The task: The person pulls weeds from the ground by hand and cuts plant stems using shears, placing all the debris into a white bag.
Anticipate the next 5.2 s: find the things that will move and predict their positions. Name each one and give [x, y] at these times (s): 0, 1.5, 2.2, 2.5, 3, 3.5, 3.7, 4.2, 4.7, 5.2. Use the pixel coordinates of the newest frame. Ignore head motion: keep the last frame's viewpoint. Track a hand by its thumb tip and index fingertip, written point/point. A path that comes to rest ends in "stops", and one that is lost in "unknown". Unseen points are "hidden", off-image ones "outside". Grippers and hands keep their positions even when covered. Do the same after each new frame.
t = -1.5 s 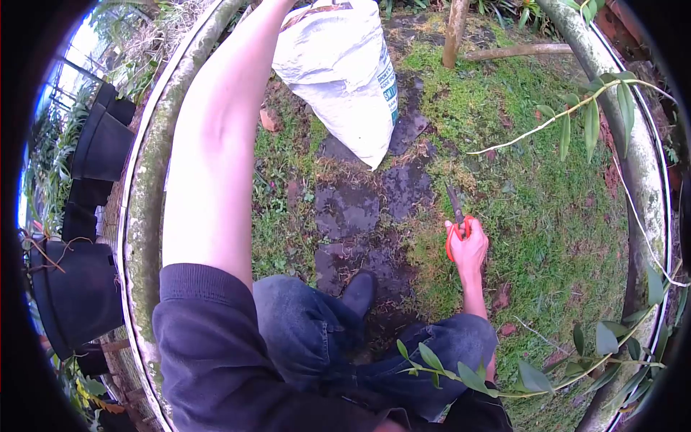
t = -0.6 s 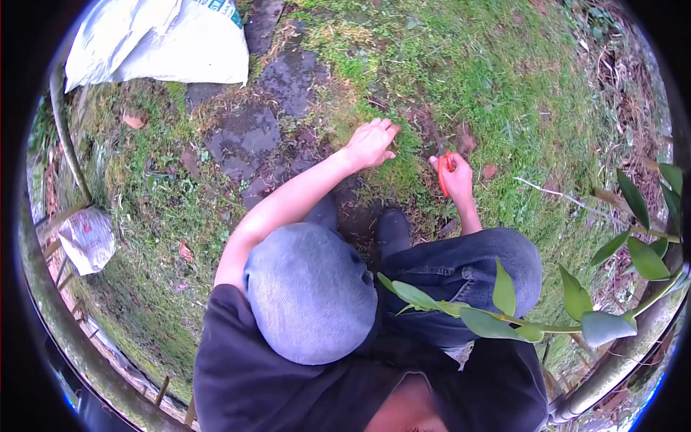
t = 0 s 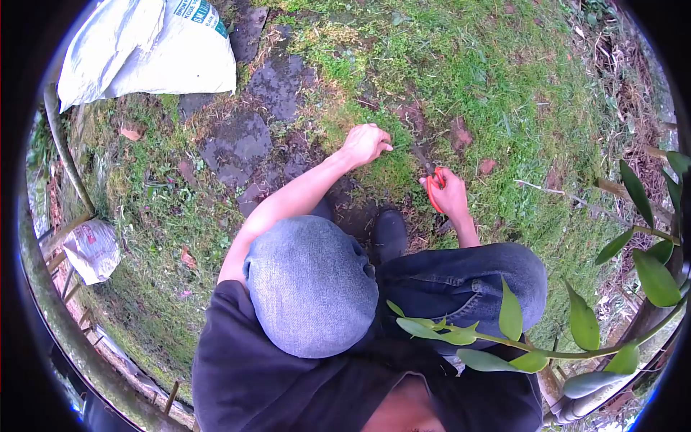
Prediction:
orange-handled shears: [433, 178] [435, 171] [432, 171] [432, 171] [421, 177] [413, 175] [413, 176] [431, 166] [424, 143] [364, 97]
thin green plant stem: hidden hidden hidden hidden [387, 145] [390, 149] [389, 151] [387, 118] [325, 95] [297, 74]
left hand: [390, 149]/[385, 143] [379, 158]/[380, 142] [386, 172]/[381, 164] [390, 154]/[388, 150] [388, 141]/[384, 139] [395, 151]/[390, 147] [394, 155]/[388, 152] [394, 120]/[392, 122] [326, 92]/[335, 94] [316, 80]/[317, 73]
right hand: [422, 181]/[439, 184] [425, 175]/[442, 179] [423, 175]/[440, 178] [422, 176]/[439, 178] [413, 185]/[433, 180] [407, 182]/[423, 174] [405, 182]/[421, 173] [421, 172]/[441, 170] [406, 149]/[430, 145] [359, 118]/[381, 89]

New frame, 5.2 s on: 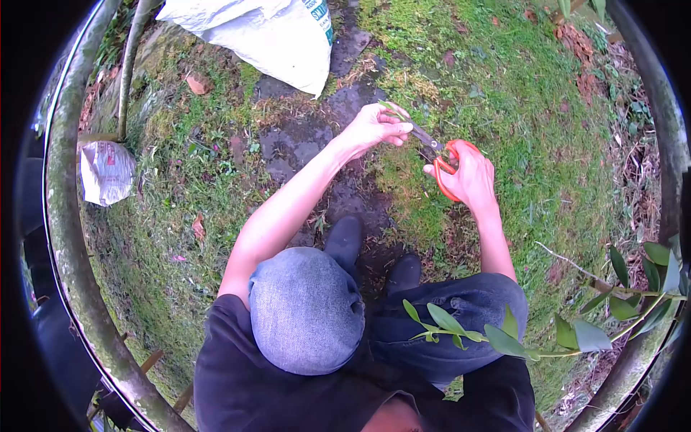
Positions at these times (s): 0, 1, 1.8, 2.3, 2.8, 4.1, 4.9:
orange-handled shears: [439, 154] [428, 139] [414, 150] [407, 156] [364, 172] [358, 147] [327, 169]
thin green plant stem: [393, 111] [323, 71] hidden hidden hidden hidden hidden
handful of leafy weeds: hidden hidden hidden hidden [261, 198] [245, 140] [229, 197]
left hand: [409, 124]/[409, 118] [331, 67]/[332, 67] unknown
right hand: [429, 170]/[454, 153] [415, 157]/[440, 132] unknown

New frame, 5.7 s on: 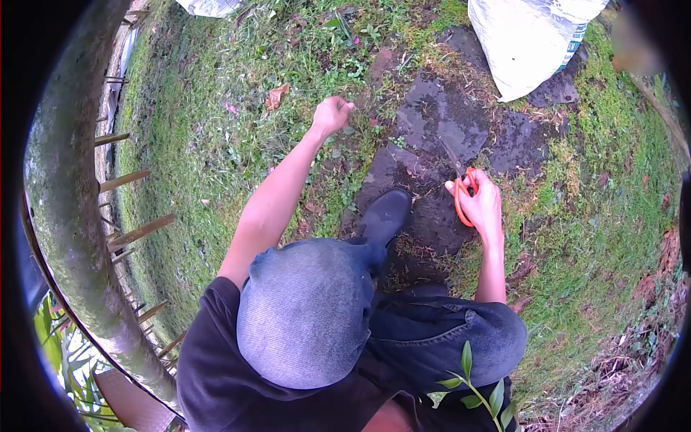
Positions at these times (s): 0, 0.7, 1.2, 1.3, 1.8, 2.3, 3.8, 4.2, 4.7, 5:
orange-handled shears: [463, 181] [416, 168] [405, 157] [403, 156] [390, 157] [433, 170] [416, 139] [421, 134] stops
handful of leafy weeds: [351, 108] [351, 127] [352, 141] [343, 137] [314, 143] [311, 127] [316, 80] [330, 78] [325, 73] [338, 81]
left hand: [353, 105]/[345, 112] [368, 151]/[356, 141] [348, 146]/[348, 143] [341, 140]/[341, 137] [319, 146]/[311, 141] [319, 126]/[301, 125] [318, 83]/[320, 80] [337, 77]/[330, 77] [332, 71]/[327, 73] [343, 82]/[336, 79]
right hand: [449, 185]/[470, 188] [410, 178]/[428, 168] [404, 163]/[419, 152] [403, 164]/[415, 149] [388, 166]/[402, 151] [421, 185]/[446, 174] [407, 151]/[429, 142] [413, 145]/[433, 136] stops

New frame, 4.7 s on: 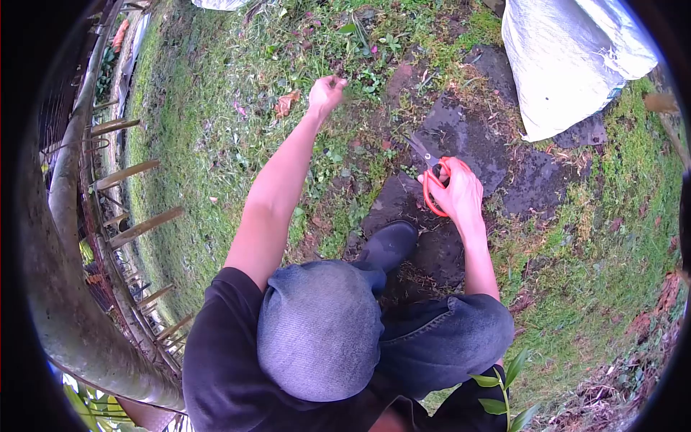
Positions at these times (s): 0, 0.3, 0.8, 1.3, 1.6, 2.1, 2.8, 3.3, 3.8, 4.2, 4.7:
orange-handled shears: [434, 168] [436, 172] [440, 168] [454, 171] [459, 174] [455, 179] [528, 213] [568, 267] outside [623, 341] hidden
handful of leafy weeds: [338, 84] [351, 93] [352, 67] [376, 50] [368, 43] [354, 36] [495, 73] hidden hidden hidden hidden
left hand: [345, 83]/[340, 84] [357, 95]/[349, 91] [354, 63]/[354, 65] [393, 49]/[370, 48] [368, 38]/[365, 45] [359, 45]/[359, 54] [485, 70]/[488, 86] unknown
right hand: [424, 180]/[446, 171] [425, 184]/[447, 173] [430, 179]/[452, 172] [444, 179]/[467, 179] [450, 182]/[471, 183] [445, 187]/[466, 184] [517, 213]/[534, 221] [559, 254]/[564, 277] [527, 430]/outside [643, 310]/[590, 361] unknown

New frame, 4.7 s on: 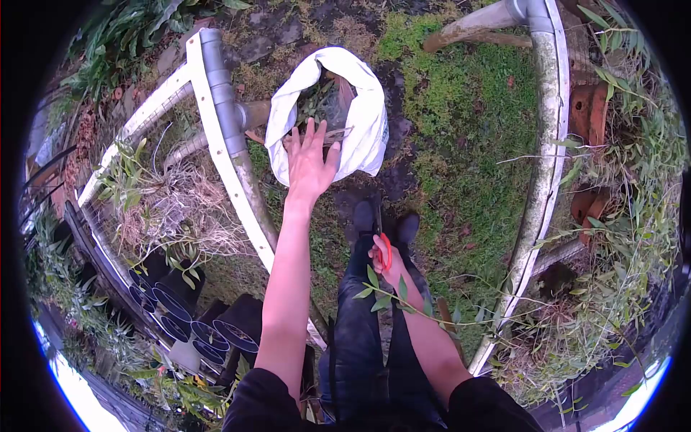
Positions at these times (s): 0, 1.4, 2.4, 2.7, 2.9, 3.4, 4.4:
orange-handled shears: [383, 243] [454, 109] [468, 89] [464, 90] [464, 87] [467, 91] [449, 114]
small tuft of weeds: hidden hidden hidden [412, 52] [434, 57] [437, 57] [431, 58]
left hand: [333, 147]/[321, 120] [420, 94]/[415, 95] [419, 63]/[414, 64] [417, 53]/[415, 54] [432, 58]/[432, 55] [433, 56]/[433, 55] [437, 64]/[433, 67]
right hand: [379, 235]/[375, 249] [444, 105]/[447, 110] [460, 87]/[465, 90] [456, 88]/[462, 92] [456, 85]/[461, 89] [458, 89]/[463, 92] [440, 93]/[444, 93]

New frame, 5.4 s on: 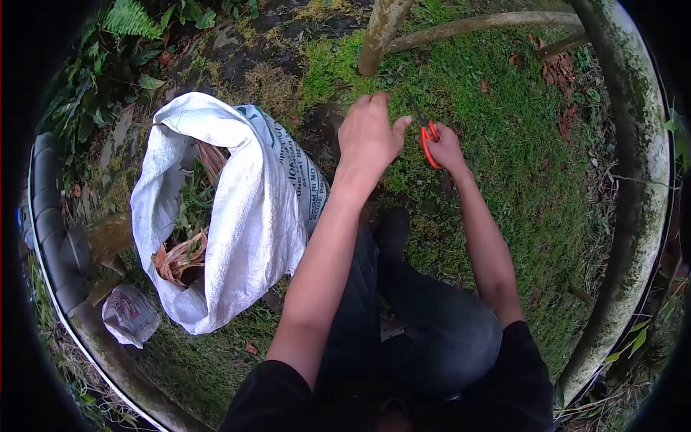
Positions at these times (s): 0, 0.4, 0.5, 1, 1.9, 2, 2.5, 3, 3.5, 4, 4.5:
orange-handled shears: [429, 137] [440, 147] [446, 148] [466, 152] [468, 142] [468, 141] [470, 141] [458, 131] [458, 131] [468, 139] [456, 130]
small tuft of weeds: hidden hidden hidden hidden [413, 69] [419, 68] [438, 74] [435, 94] [422, 71] [433, 74] [402, 81]
left hand: [405, 121]/[386, 101] [424, 131]/[417, 129] [420, 133]/[416, 132] [424, 90]/[414, 78] [418, 70]/[417, 71] [424, 69]/[422, 70] [438, 75]/[438, 74] [438, 94]/[435, 93] [424, 79]/[419, 71] [438, 75]/[435, 75] [408, 76]/[404, 78]
right hand: [420, 137]/[427, 138] [429, 146]/[436, 152] [434, 148]/[441, 154] [456, 150]/[461, 156] [458, 140]/[464, 146] [458, 139]/[464, 145] [459, 140]/[466, 146] [446, 130]/[452, 135] [446, 129]/[452, 135] [457, 137]/[464, 143] [445, 129]/[451, 136]

